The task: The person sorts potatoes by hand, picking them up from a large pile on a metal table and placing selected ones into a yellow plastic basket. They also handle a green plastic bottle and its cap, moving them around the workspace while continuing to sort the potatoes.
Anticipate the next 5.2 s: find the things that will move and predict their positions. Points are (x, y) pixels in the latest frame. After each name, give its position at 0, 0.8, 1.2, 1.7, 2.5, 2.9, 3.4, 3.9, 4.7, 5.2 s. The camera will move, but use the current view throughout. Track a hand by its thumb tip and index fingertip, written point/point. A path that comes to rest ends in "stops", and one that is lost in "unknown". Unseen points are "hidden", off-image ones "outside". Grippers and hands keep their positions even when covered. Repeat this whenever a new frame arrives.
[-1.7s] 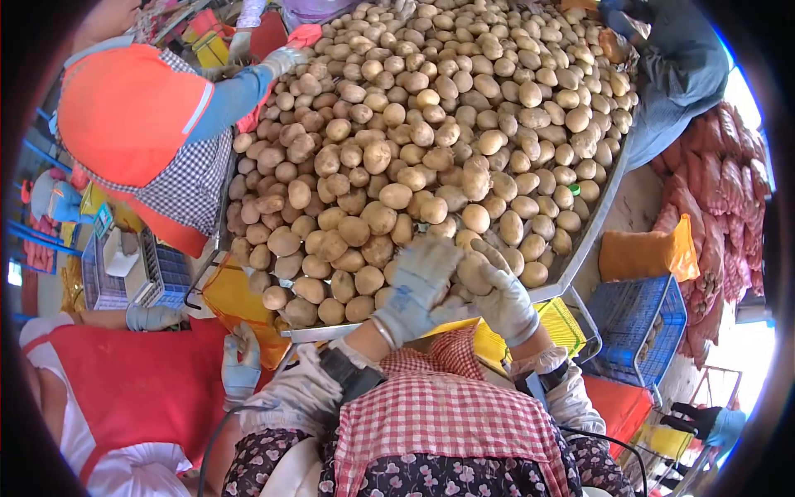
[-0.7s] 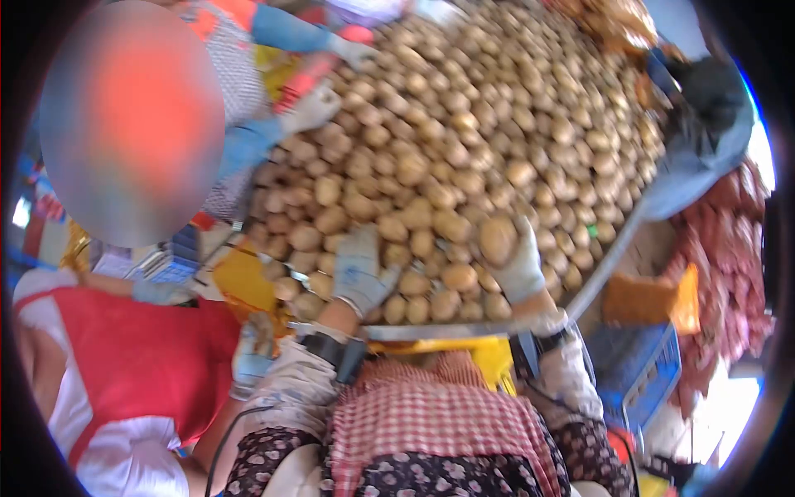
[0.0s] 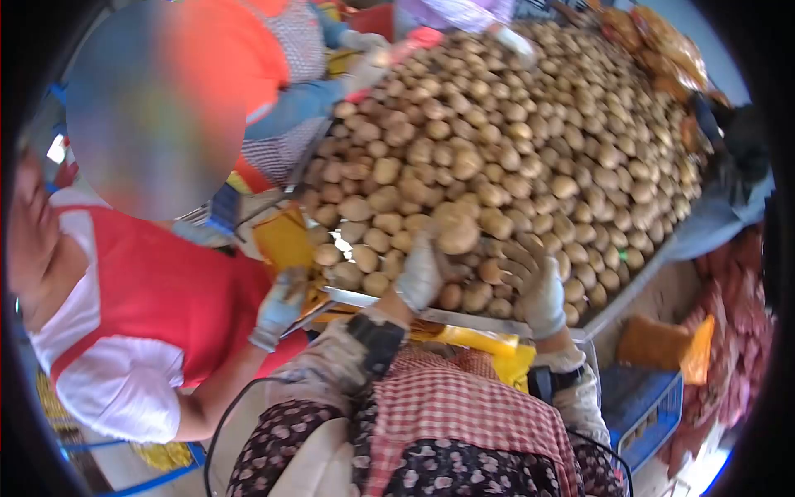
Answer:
brown potato: hidden (517, 281) (500, 289) (497, 282) (505, 251) (483, 243) hidden hidden hidden hidden
oval brown potato: hidden hidden hidden hidden hidden hidden hidden (398, 168) (498, 236) (489, 237)
large brown potato: hidden hidden hidden hidden hidden hidden hidden (455, 166) (512, 201) (507, 203)
left hand: (435, 221)/(470, 230) (405, 267)/(393, 225) (417, 255)/(404, 215) (404, 250)/(392, 212) (409, 259)/(400, 230) (392, 243)/(386, 219) (424, 175)/(415, 158) (376, 153)/(403, 156) (372, 146)/(356, 121) (406, 150)/(402, 131)
right hand: (545, 249)/(517, 236) (532, 270)/(531, 259) (487, 293)/(504, 266) (500, 269)/(499, 263) (526, 238)/(504, 227) (469, 241)/(478, 226) (486, 173)/(493, 170) (449, 171)/(464, 159) (512, 204)/(499, 203) (511, 203)/(496, 205)

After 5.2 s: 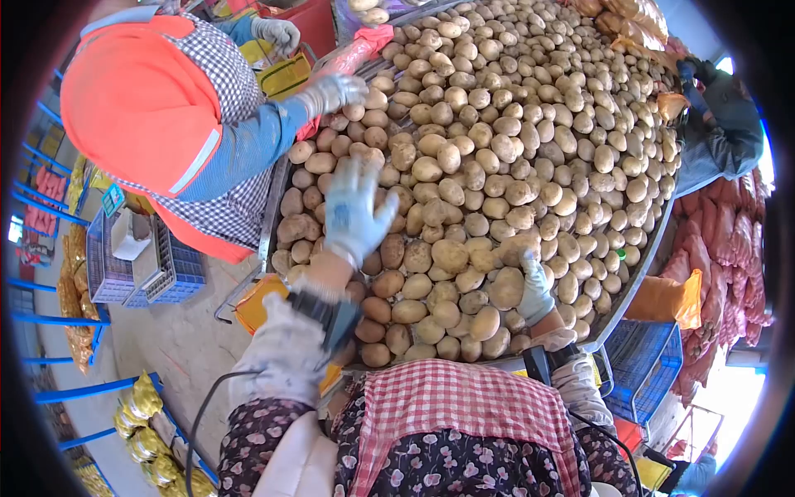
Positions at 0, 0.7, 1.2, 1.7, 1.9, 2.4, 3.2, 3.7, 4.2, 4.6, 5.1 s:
oval brown potato: (506, 288) (507, 289) (510, 309) (501, 334) (494, 327) (534, 350) (574, 400) hidden hidden hidden hidden
large brown potato: (519, 247) (518, 252) (514, 266) (514, 292) (508, 290) (553, 320) (594, 382) hidden hidden hidden hidden
large tan potato: hidden hidden hidden (372, 239) (472, 293) (525, 303) (580, 379) hidden hidden hidden hidden
left hand: (400, 210)/(387, 182) (358, 202)/(341, 177) (351, 153)/(347, 141) (356, 215)/(382, 221) (427, 271)/(432, 249) (414, 245)/(411, 210) (436, 269)/(429, 234) (438, 290)/(434, 258) (416, 261)/(404, 234) (417, 260)/(406, 235) (414, 257)/(397, 235)
right hand: (526, 250)/(505, 248) (531, 251)/(504, 254) (541, 272)/(507, 267) (537, 286)/(493, 281) (534, 283)/(492, 275) (576, 324)/(541, 306) (604, 386)/(592, 372) (546, 322)/(563, 298) (584, 292)/(586, 283) (614, 273)/(618, 268) (611, 260)/(612, 254)

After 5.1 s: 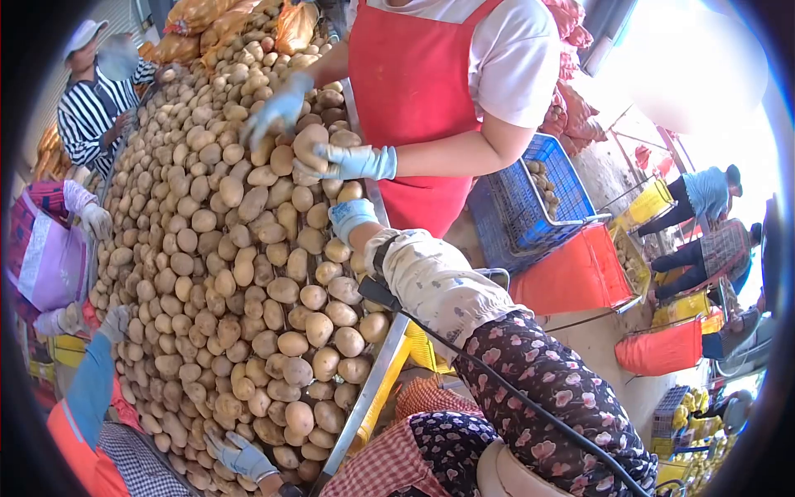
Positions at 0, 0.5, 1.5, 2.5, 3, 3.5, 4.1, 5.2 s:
small brown potato: hidden hidden hidden hidden (241, 487) (258, 446) hidden hidden
left hand: (225, 432)/(207, 430) (227, 431)/(205, 428) outside outside/(253, 495) (239, 495)/(210, 484) (212, 476)/(195, 472) (227, 482)/(207, 469) (169, 428)/(152, 420)
right hand: (341, 227)/(339, 219) (513, 269)/(514, 260) (307, 467)/(269, 448) (272, 475)/(260, 470) (229, 474)/(228, 467) (252, 452)/(252, 438) (254, 442)/(253, 422) (253, 408)/(258, 397)

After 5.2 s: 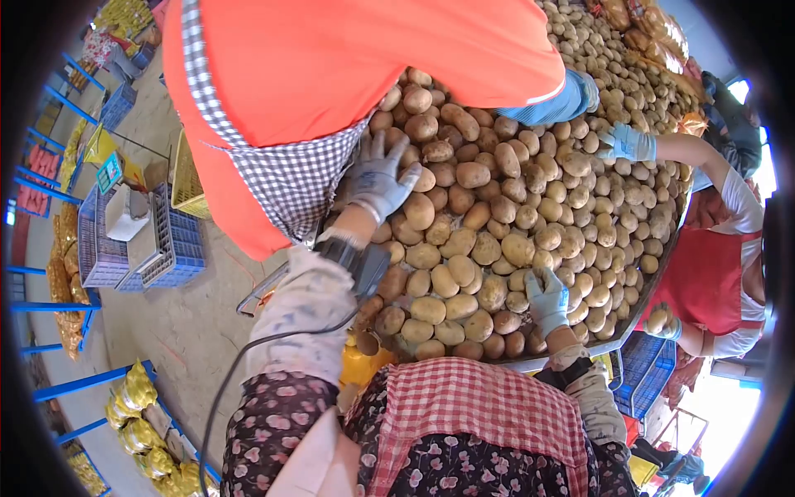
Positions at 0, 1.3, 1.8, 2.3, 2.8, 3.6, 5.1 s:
small brown potato: hidden (530, 316) (540, 323) (553, 335) (594, 405) hidden hidden
small yellow potato: (542, 262) (528, 285) (546, 293) (564, 306) (607, 387) hidden hidden
left hand: (417, 176)/(405, 146) (430, 250)/(424, 212) (432, 229)/(432, 197) (463, 258)/(467, 222) (479, 273)/(485, 238) (478, 306)/(475, 273) (460, 286)/(448, 241)
right hand: (527, 276)/(531, 274) (537, 281)/(516, 281) (537, 303)/(544, 280) (587, 300)/(555, 292) (620, 381)/(603, 378) (635, 447)/(632, 436) (507, 276)/(518, 240)

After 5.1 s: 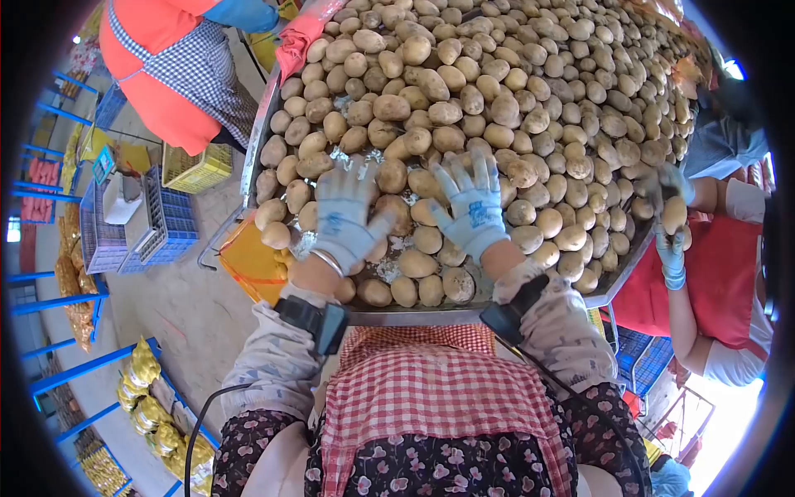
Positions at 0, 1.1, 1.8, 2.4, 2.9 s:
oblong tan potato: hidden hidden (574, 260) (574, 260) (603, 273)
left hand: (387, 219)/(367, 170) (416, 243)/(414, 196) (436, 252)/(434, 204) (498, 240)/(510, 201) (436, 252)/(438, 207)
right hand: (437, 204)/(444, 162) (519, 237)/(539, 218) (548, 291)/(573, 268) (582, 282)/(589, 263) (614, 258)/(595, 249)

